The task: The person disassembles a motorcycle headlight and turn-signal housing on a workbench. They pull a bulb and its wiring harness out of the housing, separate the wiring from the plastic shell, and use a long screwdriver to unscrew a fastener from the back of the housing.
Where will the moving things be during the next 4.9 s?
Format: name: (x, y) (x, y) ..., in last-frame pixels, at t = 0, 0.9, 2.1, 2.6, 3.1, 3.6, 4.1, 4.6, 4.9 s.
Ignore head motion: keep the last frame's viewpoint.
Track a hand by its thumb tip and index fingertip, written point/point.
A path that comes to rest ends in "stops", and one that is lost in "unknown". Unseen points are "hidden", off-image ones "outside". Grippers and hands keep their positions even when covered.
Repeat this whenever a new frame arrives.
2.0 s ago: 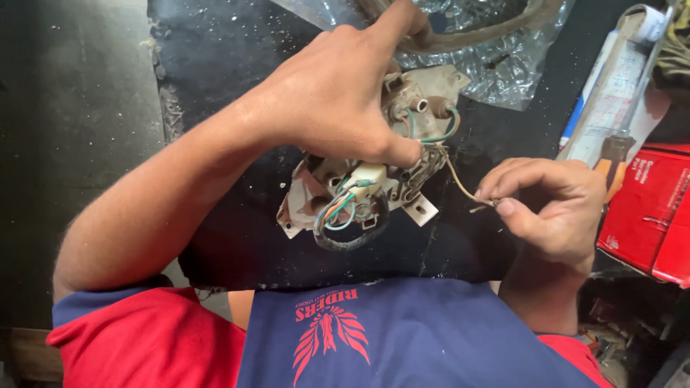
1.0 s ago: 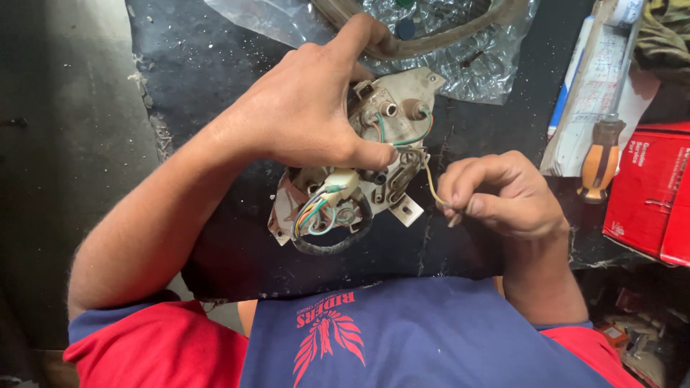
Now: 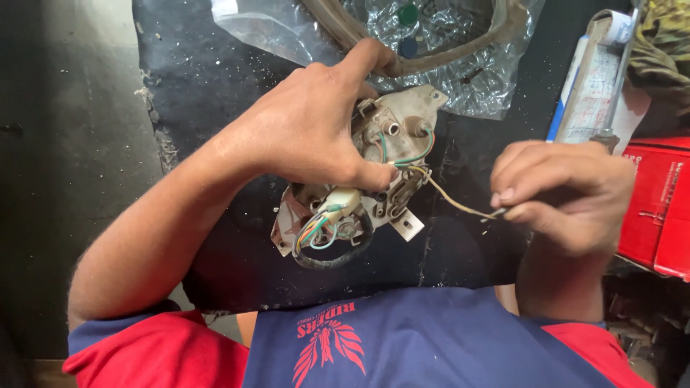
small metal screw: (495, 214) (490, 154) hidden hidden (444, 238) (461, 157) (476, 85) stops
right hand: (507, 207)/(506, 192) (504, 138)/(490, 151) (428, 208)/(427, 196) (402, 218)/(411, 210) (465, 235)/(469, 223) (488, 126)/(498, 126) (483, 116)/(493, 111) (431, 188)/(417, 183) (413, 185)/(429, 168)

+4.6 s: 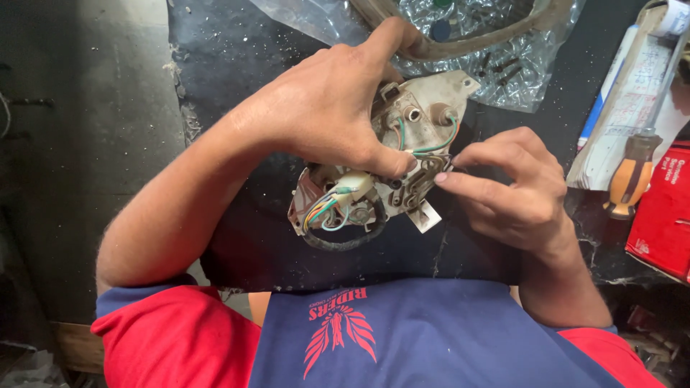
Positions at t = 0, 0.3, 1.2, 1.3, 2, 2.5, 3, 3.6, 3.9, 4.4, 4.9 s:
beige plastic instrument housing: (384, 162) (381, 163) (386, 162) (386, 162) (385, 161) (386, 161) (397, 160) (396, 175) (387, 176) (377, 217) (401, 232)
wiring harness with bulbs and white connector: (351, 189) (351, 189) (351, 189) (351, 189) (351, 189) (351, 189) (365, 175) (370, 182) (363, 185) (377, 258) (375, 319)
left hand: (400, 168)/(411, 43) (401, 166)/(411, 45) (400, 166)/(412, 41) (403, 165)/(415, 41) (402, 163)/(415, 33) (400, 167)/(415, 41) (396, 130)/(423, 36) (405, 116)/(452, 11) (401, 144)/(445, 58) (420, 196)/(462, 117) (457, 194)/(477, 76)
right hand: (456, 181)/(442, 175) (437, 177)/(456, 160) (465, 164)/(488, 151) (453, 182)/(470, 170) (421, 182)/(447, 182) (473, 162)/(484, 150) (464, 184)/(464, 169) (505, 147)/(513, 137) (459, 162)/(478, 149) (474, 201)/(464, 224) (455, 238)/(463, 245)

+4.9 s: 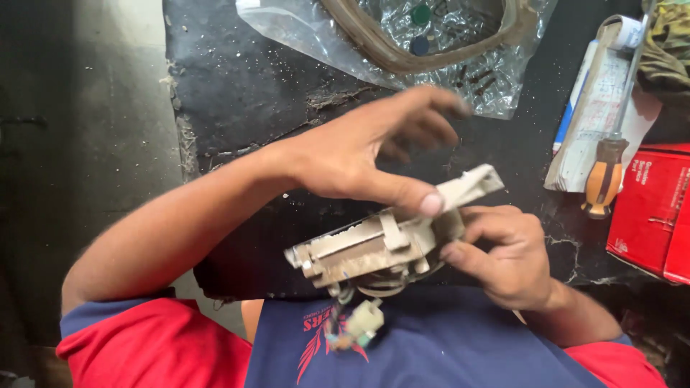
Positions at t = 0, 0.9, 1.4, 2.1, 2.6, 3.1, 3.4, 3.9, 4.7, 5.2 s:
beige plastic instrument housing: (388, 239) (387, 234) (389, 237) (384, 207) (377, 197) (373, 178) (375, 181) (380, 180) (399, 197) (396, 210)
wiring harness with bulbs and white connector: (363, 321) (375, 297) (375, 300) (385, 289) (380, 283) (384, 267) (387, 270) (392, 269) (420, 275) (432, 276)
left hand: (436, 201)/(450, 95) (455, 237)/(452, 200) (454, 244)/(446, 206) (419, 190)/(438, 160) (425, 170)/(439, 153) (431, 120)/(451, 137) (436, 127)/(445, 117) (439, 122)/(446, 121) (455, 193)/(471, 118) (469, 204)/(459, 111)
right hand: (440, 245)/(449, 252) (467, 223)/(446, 244) (446, 230)/(457, 236) (444, 258)/(438, 261) (458, 245)/(441, 243) (469, 230)/(451, 211) (469, 229)/(449, 212) (480, 226)/(454, 210) (453, 216)/(445, 207) (473, 201)/(456, 233)

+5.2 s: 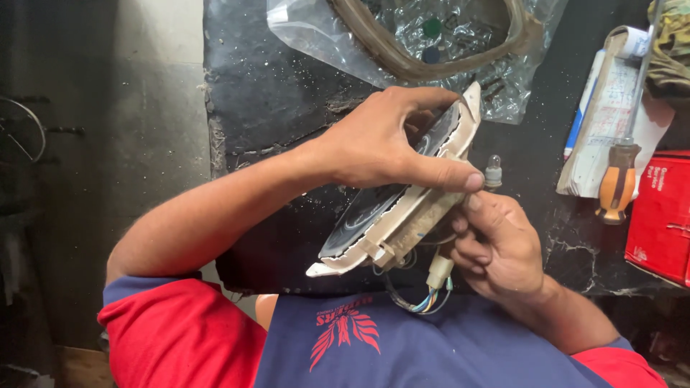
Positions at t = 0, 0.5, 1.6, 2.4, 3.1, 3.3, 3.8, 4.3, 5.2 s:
beige plastic instrument housing: (401, 199) (401, 196) (413, 210) (406, 207) (382, 167) (380, 165) (374, 163) (384, 149) (363, 137)
wiring harness with bulbs and white connector: (439, 272) (427, 270) (416, 275) (407, 270) (416, 263) (418, 259) (418, 248) (429, 234) (356, 210)
left hand: (468, 188)/(462, 109) (462, 195)/(471, 118) (431, 252)/(462, 111) (418, 245)/(468, 117) (406, 201)/(428, 73) (404, 191)/(424, 75) (410, 181)/(423, 71) (427, 159)/(441, 62) (349, 107)/(443, 91)
right hand: (478, 197)/(462, 228) (449, 210)/(459, 219) (460, 231)/(444, 255) (454, 234)/(444, 258) (444, 248)/(433, 240) (447, 244)/(432, 234) (444, 227)/(441, 211) (470, 248)/(482, 229) (462, 210)/(461, 200)

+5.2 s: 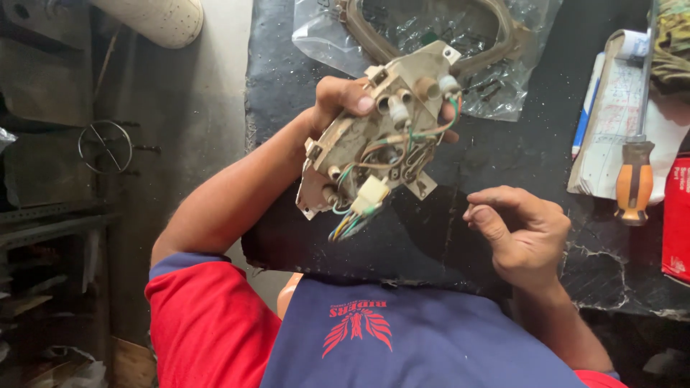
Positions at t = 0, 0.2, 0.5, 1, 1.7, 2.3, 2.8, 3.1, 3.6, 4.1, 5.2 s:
beige plastic instrument housing: (375, 131) (384, 144) (389, 165) (391, 177) (395, 181) (427, 194) (428, 212) (419, 208) (403, 193) (381, 163) (461, 156)
wiring harness with bulbs and white connector: (370, 196) (370, 228) (384, 257) (377, 270) (400, 276) (419, 280) (414, 285) (409, 289) (407, 289) (436, 231) hidden
left hand: (360, 105)/(445, 92) (369, 132)/(441, 106) (383, 174)/(455, 111) (395, 203)/(469, 125) (402, 213)/(451, 114) (426, 230)/(462, 121) (416, 260)/(475, 148) (409, 253)/(470, 160) (404, 235)/(452, 145) (421, 146)/(436, 133) (414, 306)/(418, 87)
right hand: (476, 205)/(475, 197) (476, 204)/(468, 198) (446, 207)/(445, 183) (437, 224)/(431, 215) (440, 235)/(438, 212) (445, 212)/(442, 202) (432, 227)/(422, 231) (426, 236)/(435, 244) (428, 229)/(439, 245) (497, 251)/(509, 237) (518, 223)/(489, 206)

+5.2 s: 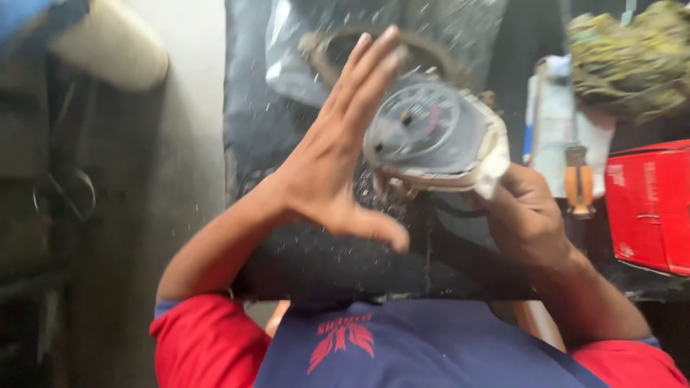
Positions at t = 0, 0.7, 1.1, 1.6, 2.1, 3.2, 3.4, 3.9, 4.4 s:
beige plastic instrument housing: (431, 138) (475, 164) (465, 172) (462, 160) (441, 121) (434, 173) (428, 171) (429, 151) (431, 136)
wiring harness with bulbs and white connector: hidden hidden hidden hidden (521, 202) (509, 206) (501, 209) (484, 208) (480, 190)
left hand: (407, 243)/(393, 56) (430, 224)/(540, 96) (411, 224)/(514, 108) (431, 215)/(507, 99) (415, 195)/(469, 54) (400, 212)/(449, 111) (391, 215)/(444, 116) (375, 200)/(445, 120) (359, 196)/(433, 109)
right hand: (483, 185)/(459, 178) (511, 195)/(481, 189) (518, 199)/(487, 195) (507, 192)/(465, 182) (553, 171)/(523, 189) (537, 163)/(501, 163) (540, 180)/(507, 170) (521, 169)/(521, 144) (507, 182)/(508, 169)

